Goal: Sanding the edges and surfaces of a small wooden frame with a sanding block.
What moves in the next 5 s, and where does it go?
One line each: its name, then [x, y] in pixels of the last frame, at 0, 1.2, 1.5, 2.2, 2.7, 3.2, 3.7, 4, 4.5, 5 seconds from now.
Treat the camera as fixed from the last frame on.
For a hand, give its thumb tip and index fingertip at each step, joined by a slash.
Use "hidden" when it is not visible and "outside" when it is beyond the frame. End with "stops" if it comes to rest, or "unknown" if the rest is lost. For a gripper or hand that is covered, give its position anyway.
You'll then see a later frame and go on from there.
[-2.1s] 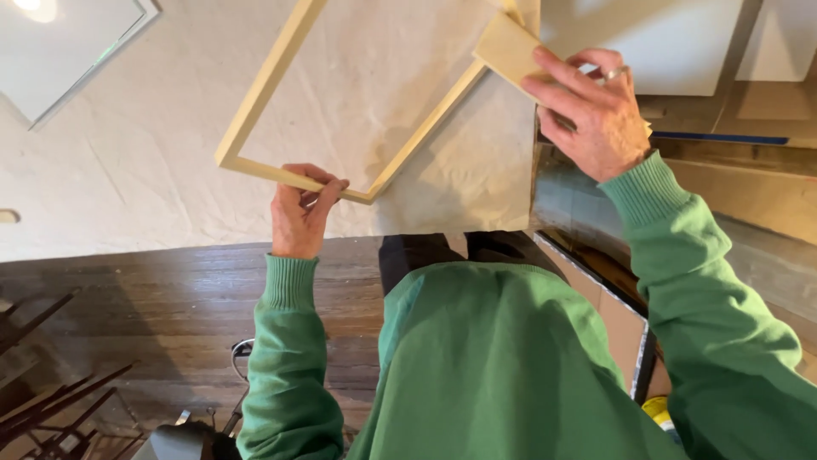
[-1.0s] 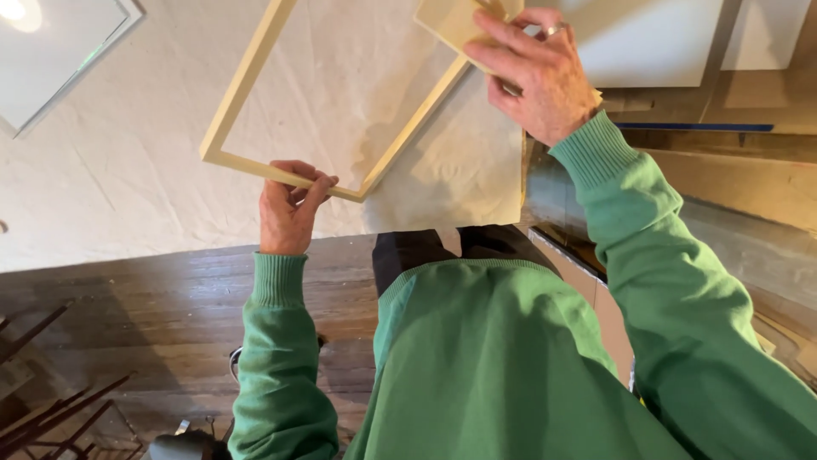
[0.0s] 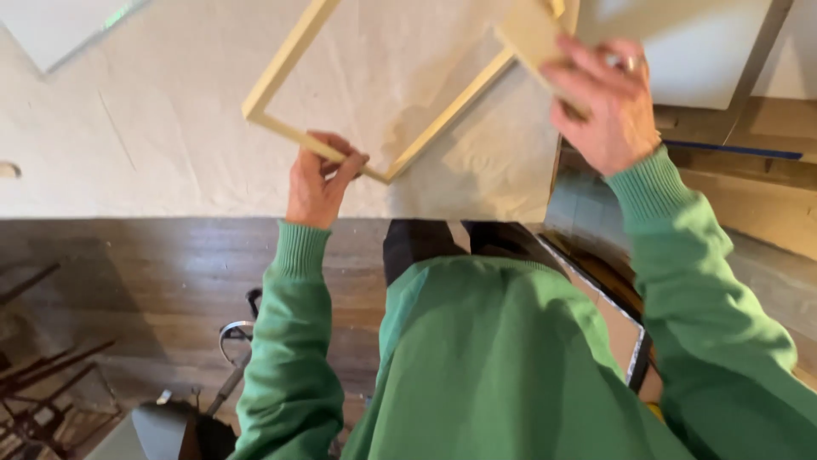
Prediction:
light wooden frame: [408, 54] [404, 77] [412, 80] [417, 89] [415, 93] [413, 94] [420, 88] [406, 79] [551, 74] [566, 89]
wooden sanding block: [568, 77] [469, 165] [459, 143] [435, 185] [443, 198] [420, 214] [433, 195] [552, 153] [662, 215] [670, 224]
left hand: [359, 164]/[343, 154] [360, 164]/[342, 151] [363, 162]/[343, 148] [366, 161]/[343, 150] [362, 158]/[339, 145] [360, 158]/[340, 144] [364, 153]/[344, 141] [356, 160]/[348, 153] [437, 276]/[435, 269] [448, 300]/[440, 292]
right hand: [552, 104]/[537, 82] [472, 176]/[453, 159] [467, 167]/[445, 143] [436, 205]/[414, 182] [433, 214]/[418, 196] [419, 231]/[402, 208] [429, 216]/[417, 196] [543, 176]/[542, 149] [649, 225]/[672, 203] [645, 230]/[688, 197]

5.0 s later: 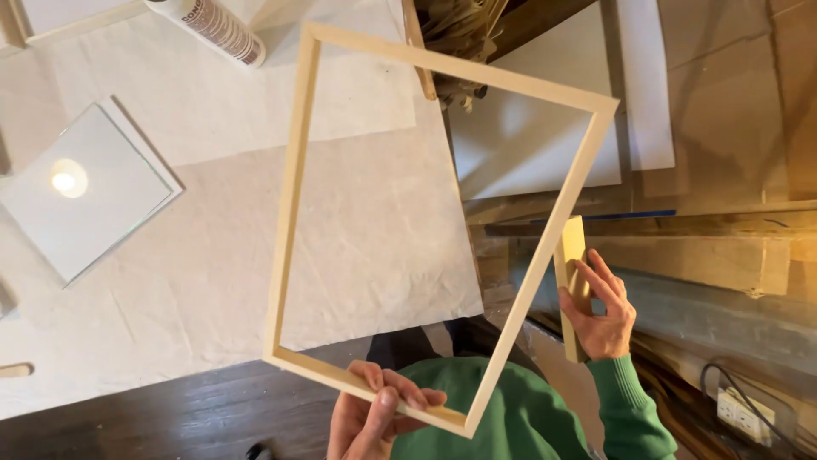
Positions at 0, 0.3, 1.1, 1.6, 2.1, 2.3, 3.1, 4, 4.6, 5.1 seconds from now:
light wooden frame: [428, 224] [389, 221] [405, 220] [415, 245] [419, 245] [415, 239] [419, 260] [414, 243] [413, 228] [412, 223]
wooden sanding block: [573, 287] [556, 287] [550, 305] [551, 310] [516, 292] [499, 282] [498, 293] [499, 301] [490, 247] [480, 215]
left hand: [386, 391]/[380, 386] [388, 335]/[387, 333] [453, 349]/[445, 332] [462, 321]/[471, 313] [459, 308]/[472, 288] [472, 308]/[480, 272] [478, 320]/[476, 254] stops
right hand: [559, 296]/[576, 264] [548, 299]/[561, 263] [555, 308]/[564, 278] [562, 311]/[556, 277] [521, 298]/[520, 262] [502, 287]/[503, 252] [496, 293]/[496, 258] [500, 303]/[501, 268] [491, 256]/[492, 224] [485, 230]/[486, 200]

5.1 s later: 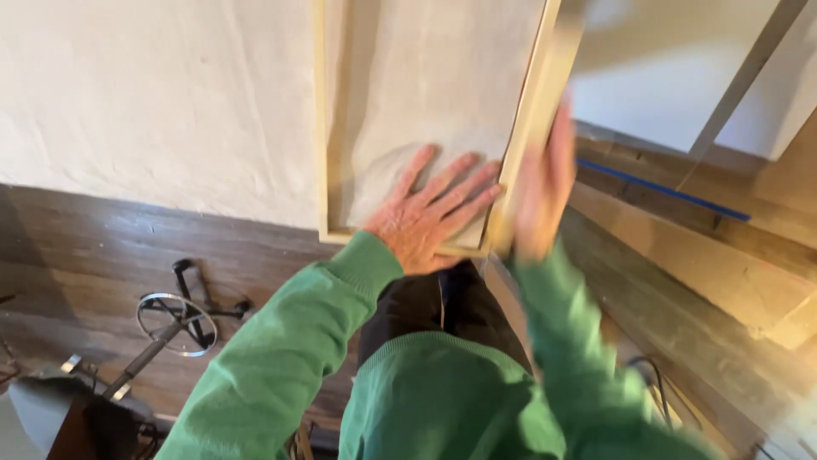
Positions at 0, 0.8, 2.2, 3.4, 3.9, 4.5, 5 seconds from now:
light wooden frame: [428, 96] [428, 112] [411, 118] [427, 113] [430, 126] [430, 142] [426, 150]
wooden sanding block: [536, 128] [517, 201] [570, 44] [549, 110] [536, 157] [510, 229] [531, 158]
right hand: [531, 155]/[557, 107] [512, 182]/[543, 140] [555, 82]/[597, 18] [539, 129]/[571, 71] [528, 165]/[558, 117] [508, 233]/[532, 193] [524, 189]/[555, 148]

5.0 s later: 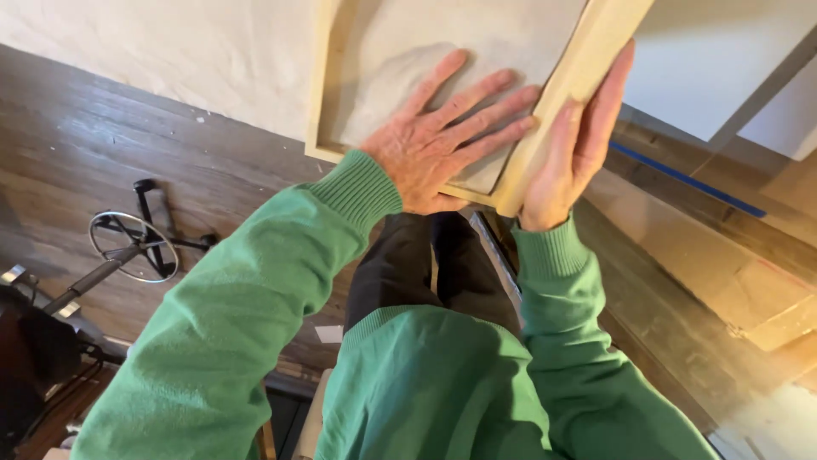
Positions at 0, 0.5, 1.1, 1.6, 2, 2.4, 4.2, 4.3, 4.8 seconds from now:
light wooden frame: [447, 64] [444, 45] [452, 34] [448, 20] [455, 18] [452, 10] [442, 23] [438, 31] [416, 4]
wooden sanding block: [572, 92] [583, 74] [596, 54] [607, 28] outside [608, 21] [715, 40] [646, 138] [572, 266]
left hand: [469, 222]/[533, 114] [467, 221]/[528, 120] [470, 223]/[527, 123] [467, 227]/[527, 120] [464, 220]/[530, 122] [464, 221]/[526, 122] [469, 220]/[524, 125] [482, 225]/[515, 125] [464, 203]/[499, 188]

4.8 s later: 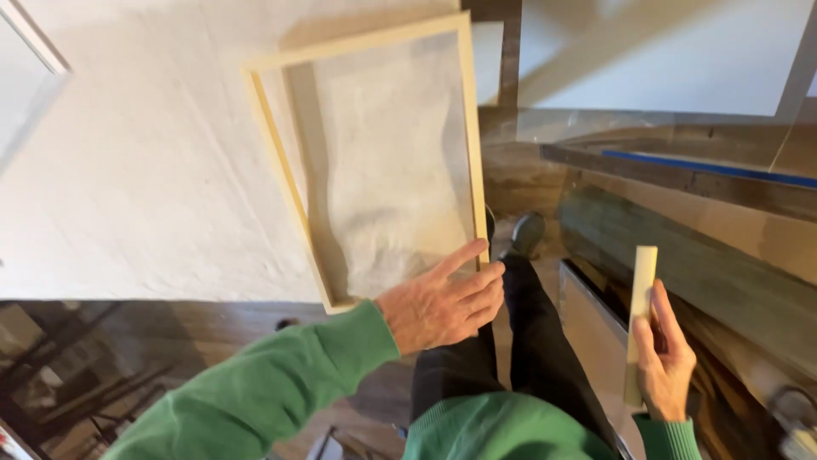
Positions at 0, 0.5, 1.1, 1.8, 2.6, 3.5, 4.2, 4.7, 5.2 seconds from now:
light wooden frame: [380, 172] [386, 182] [386, 182] [396, 250] [373, 222] [362, 228] [362, 235] [361, 222] [357, 228]
wooden sanding block: [640, 322] [659, 352] [666, 346] [652, 314] [546, 303] [513, 277] [508, 193] [500, 152] [500, 190]
right hand: [636, 328]/[656, 291] [655, 353]/[677, 321] [663, 351]/[683, 317] [652, 322]/[672, 277] [555, 322]/[568, 275] [512, 302]/[525, 251] [516, 213]/[531, 171] [497, 169]/[516, 113] [497, 224]/[515, 169]

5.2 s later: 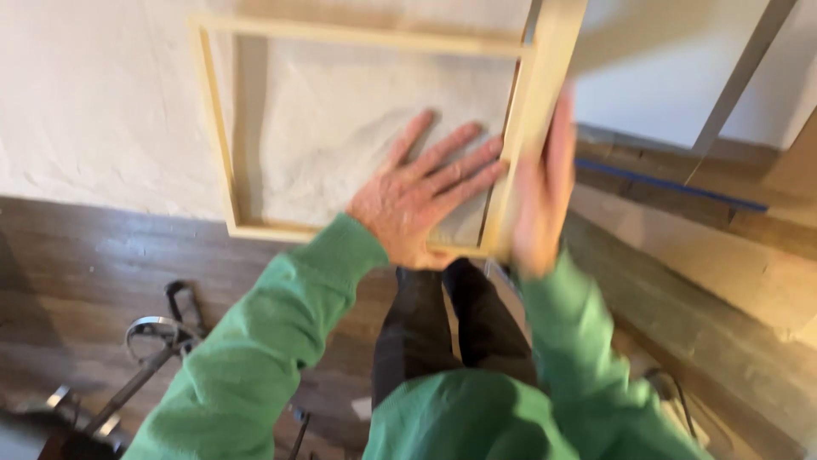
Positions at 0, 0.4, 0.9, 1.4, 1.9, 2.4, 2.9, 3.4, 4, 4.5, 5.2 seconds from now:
wooden sanding block: [537, 121] [541, 103] [515, 201] [521, 231] [509, 223] [536, 102] [546, 64] [531, 120] [540, 88] [536, 100] [516, 189]
right hand: [524, 157]/[559, 101] [533, 129]/[569, 73] [508, 203]/[541, 149] [510, 239]/[536, 187] [504, 231]/[533, 180] [533, 130]/[569, 79] [551, 77]/[589, 14] [525, 146]/[556, 89] [542, 103]/[576, 46] [536, 120]/[567, 63] [507, 206]/[532, 153]

